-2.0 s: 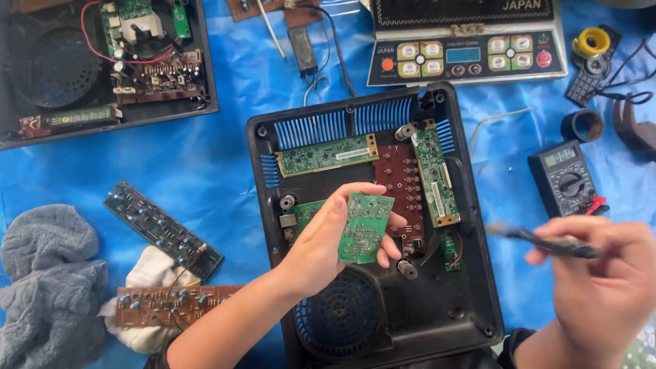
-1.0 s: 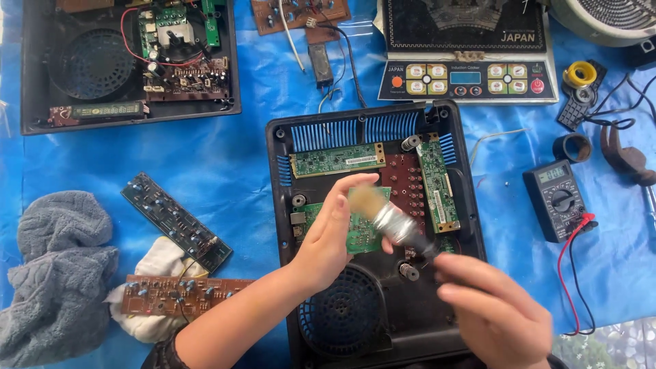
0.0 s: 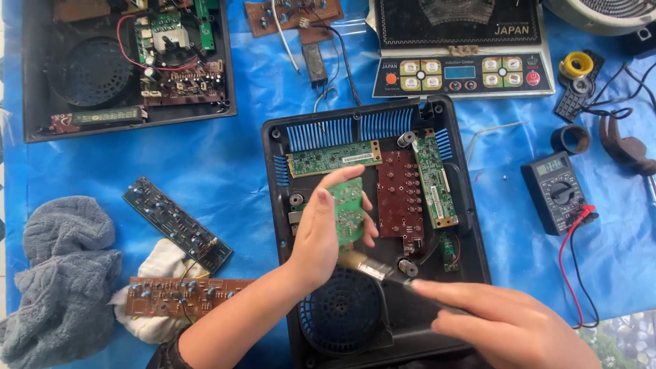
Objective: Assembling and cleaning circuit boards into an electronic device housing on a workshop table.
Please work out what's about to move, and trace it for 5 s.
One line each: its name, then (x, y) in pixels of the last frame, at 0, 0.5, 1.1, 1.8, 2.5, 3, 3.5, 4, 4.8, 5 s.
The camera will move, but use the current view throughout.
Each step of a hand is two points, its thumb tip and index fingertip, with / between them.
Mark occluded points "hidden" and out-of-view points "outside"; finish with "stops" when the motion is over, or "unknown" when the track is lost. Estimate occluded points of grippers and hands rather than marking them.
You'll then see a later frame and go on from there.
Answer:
black-handled paintbrush: (400, 279) (405, 253) (495, 229) (495, 229) (495, 229) (495, 229) hidden hidden hidden hidden
small tan circuit board with green underside: (345, 212) (357, 223) (342, 208) (326, 177) (324, 181) stops
left hand: (327, 192)/(364, 172) (340, 196)/(375, 174) (329, 183)/(356, 163) (344, 189)/(348, 154) (328, 185)/(328, 170) (327, 180)/(329, 174) (322, 184)/(323, 174) (322, 181)/(321, 174) (316, 176)/(312, 179) (315, 178)/(314, 177)
right hand: (462, 332)/(434, 310) (463, 312)/(462, 319) (505, 284)/(493, 265) (525, 219)/(511, 226) (502, 216)/(489, 218) (497, 217)/(484, 219) (369, 164)/(365, 148) (368, 153)/(363, 142) (363, 140)/(349, 137) (362, 136)/(351, 133)

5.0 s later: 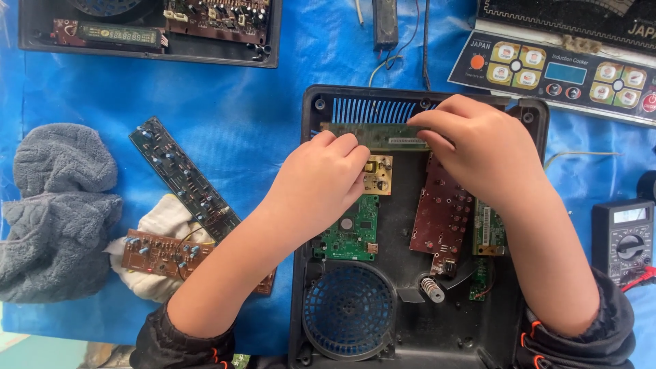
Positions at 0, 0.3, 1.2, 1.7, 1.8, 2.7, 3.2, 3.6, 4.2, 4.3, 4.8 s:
maroon button circuit board: (443, 216) (443, 216) (443, 216) (443, 216) (443, 216) (443, 216) (443, 216) (449, 210) (448, 211) (448, 211) (457, 228)
left hand: (358, 169)/(357, 167) (355, 170)/(356, 168) (340, 183)/(366, 166) (334, 185)/(358, 174) (336, 184)/(356, 173) (379, 180)/(396, 169) (407, 230)/(424, 230) (413, 243)/(431, 232) (413, 251)/(430, 226) (410, 245)/(431, 225) (443, 231)/(453, 234)
right hand: (428, 133)/(413, 124) (428, 138)/(415, 126) (433, 127)/(412, 124) (428, 128)/(414, 123) (428, 127)/(416, 121) (443, 222)/(449, 216) (458, 272)/(472, 254) (462, 265)/(475, 274) (457, 268)/(473, 273) (458, 269)/(471, 272) (460, 300)/(470, 287)

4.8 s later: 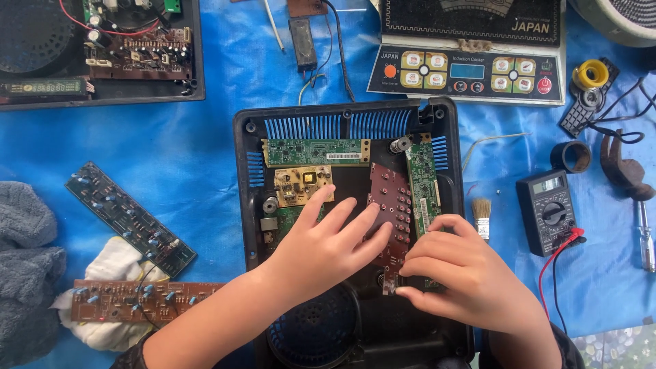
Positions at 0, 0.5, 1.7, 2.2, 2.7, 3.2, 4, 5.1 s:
long green circuit board with barcode: (423, 187) (423, 187) (430, 191) (430, 191) (431, 191) (431, 191) (435, 196) (426, 181)
maroon button circuit board: (391, 222) (378, 295) (397, 202) (388, 205) (393, 205) (400, 202) (408, 207) (392, 194)
left hand: (374, 228)/(380, 229) (349, 271)/(376, 281) (379, 173)/(373, 179) (380, 173)/(370, 169) (378, 174)/(365, 174) (380, 172)/(359, 153) (361, 164)/(356, 135) (326, 148)/(326, 148)
right hand: (397, 289)/(404, 275) (423, 280)/(407, 257) (447, 221)/(456, 210) (451, 218)/(457, 212) (446, 220)/(453, 214) (444, 221)/(451, 215) (445, 225)/(454, 217) (376, 243)/(377, 223)

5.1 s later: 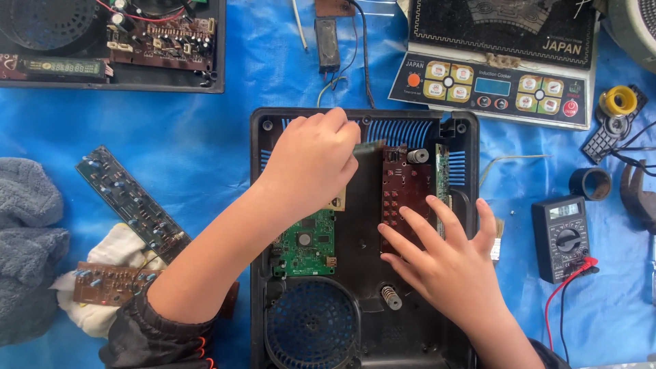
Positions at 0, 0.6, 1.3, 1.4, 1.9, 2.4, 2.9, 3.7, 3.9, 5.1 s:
left hand: (342, 149)/(342, 150) (327, 152)/(348, 144) (350, 175)/(348, 149) (348, 173)/(348, 152) (353, 175)/(345, 152) (354, 174)/(347, 155) (352, 173)/(347, 151) (345, 173)/(352, 141) (346, 173)/(352, 155) (346, 159)/(350, 154)
right hand: (384, 251)/(387, 231) (384, 255)/(386, 233) (387, 254)/(385, 230) (386, 253)/(383, 229) (389, 248)/(384, 227) (427, 223)/(434, 210) (398, 246)/(399, 219) (412, 192)/(404, 209) (427, 195)/(412, 217) (419, 205)/(404, 191)

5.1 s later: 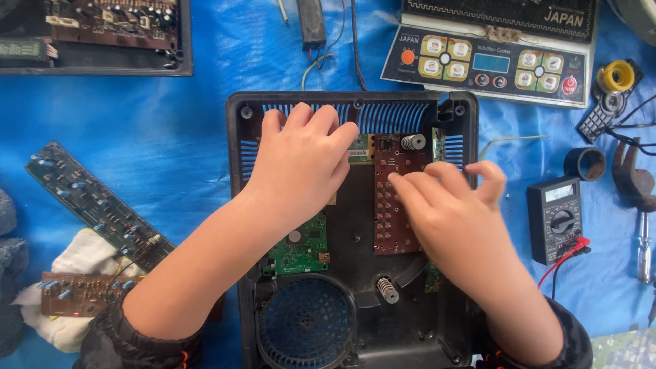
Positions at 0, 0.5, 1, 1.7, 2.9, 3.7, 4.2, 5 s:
long green circuit board with barcode: (439, 182) (441, 188) (440, 186) (481, 182) (412, 228) (355, 233) (359, 230) (354, 220)
left hand: (336, 147)/(340, 142) (354, 170)/(376, 173) (359, 174)/(372, 178) (356, 148)/(368, 161) (316, 111)/(342, 91) (330, 119)/(343, 120) (327, 162)/(318, 178) (285, 202)/(313, 188)
right hand: (416, 196)/(400, 181) (453, 195)/(454, 190) (435, 206)/(444, 196) (518, 229)/(511, 217) (474, 269)/(486, 256) (359, 299)/(352, 284) (357, 296)/(352, 283) (362, 264)/(358, 267)

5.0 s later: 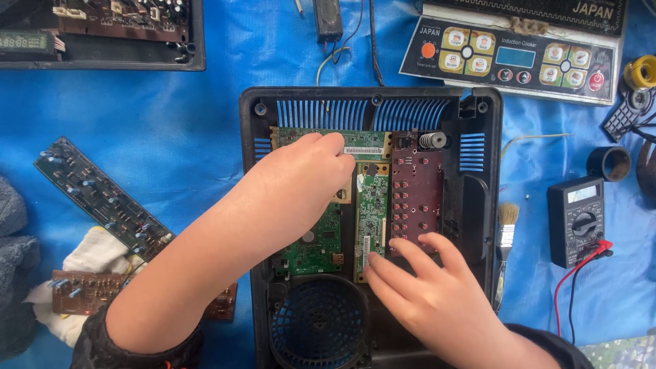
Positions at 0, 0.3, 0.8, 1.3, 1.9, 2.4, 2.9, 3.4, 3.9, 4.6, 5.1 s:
small tan circuit board with green underside: (326, 186) (326, 186) (326, 186) (329, 185) (331, 184) (331, 182) (337, 183) (338, 180) (335, 188) stops
left hand: (299, 202)/(328, 189) (299, 187)/(323, 183) (302, 183)/(325, 185) (320, 173)/(326, 184) (307, 177)/(333, 180) (292, 184)/(334, 179) (307, 177)/(334, 183) (310, 175)/(336, 179) (304, 185)/(336, 186) (301, 187)/(334, 189) (291, 221)/(321, 210)
right hand: (380, 269)/(375, 271) (391, 229)/(379, 221) (379, 227)/(385, 225) (399, 229)/(405, 207) (402, 223)/(407, 206) (401, 223)/(406, 206) (401, 222)/(404, 207) (401, 224)/(405, 207) (401, 224)/(405, 207) (392, 234)/(400, 212) (375, 254)/(375, 244)

